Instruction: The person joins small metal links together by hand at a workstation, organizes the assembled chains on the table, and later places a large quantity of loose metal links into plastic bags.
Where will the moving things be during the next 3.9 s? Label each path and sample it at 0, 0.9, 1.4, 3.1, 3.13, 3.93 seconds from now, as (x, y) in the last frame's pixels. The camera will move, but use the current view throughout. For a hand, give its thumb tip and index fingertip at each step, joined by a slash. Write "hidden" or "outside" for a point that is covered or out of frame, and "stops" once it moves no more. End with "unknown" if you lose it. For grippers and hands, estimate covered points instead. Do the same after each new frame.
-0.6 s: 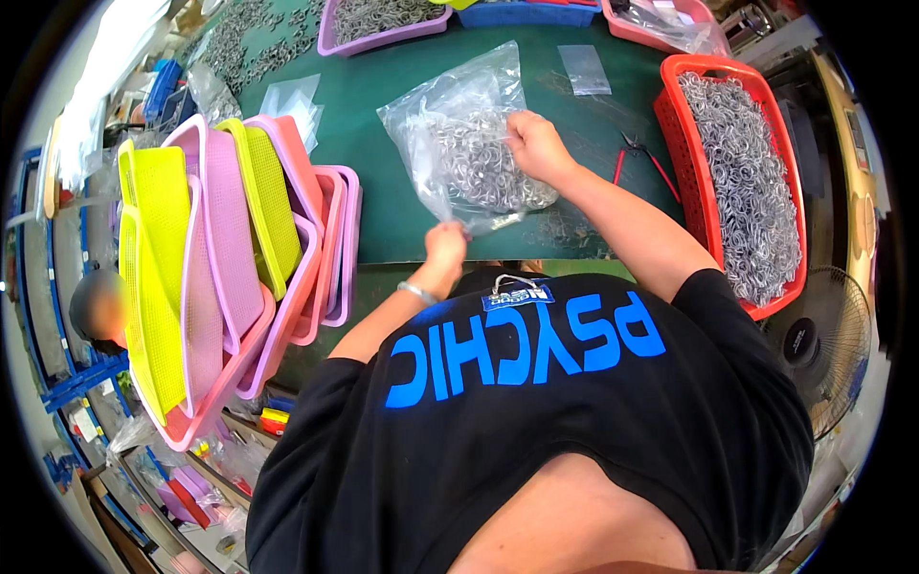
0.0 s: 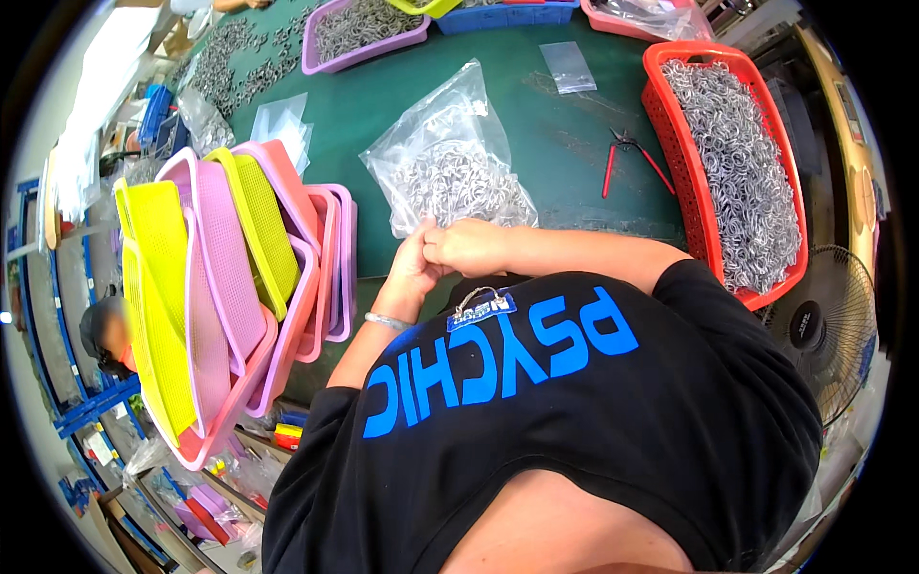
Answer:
large clear plastic outer bag: (448, 161) (469, 124) (492, 162) (517, 158) (517, 157) (477, 93)
clear bag of metal links: (457, 187) (459, 132) (476, 174) (525, 175) (525, 173) (495, 112)
left hand: (425, 220)/(450, 227) (405, 169)/(413, 162) (433, 201)/(432, 196) (472, 185)/(467, 197) (470, 180)/(466, 194) (384, 39)/(378, 61)
right hand: (448, 264)/(439, 258) (558, 126)/(551, 129) (542, 176)/(537, 182) (571, 207)/(572, 221) (571, 201)/(571, 217) (585, 65)/(575, 83)

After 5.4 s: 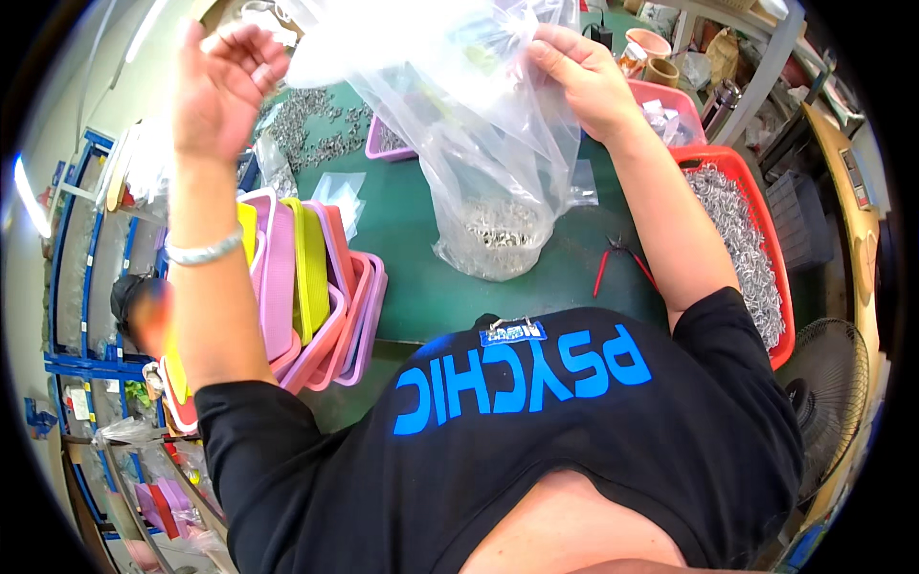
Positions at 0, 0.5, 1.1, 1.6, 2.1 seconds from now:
large clear plastic outer bag: (467, 100) (450, 29) (344, 37) (283, 79) (130, 129)
left hand: (211, 29)/(264, 24) (426, 148)/(376, 80) (349, 125)/(338, 92) (216, 165)/(221, 161) (91, 187)/(92, 171)
right hand: (536, 49)/(518, 33) outside outside outside (341, 43)/(340, 30)

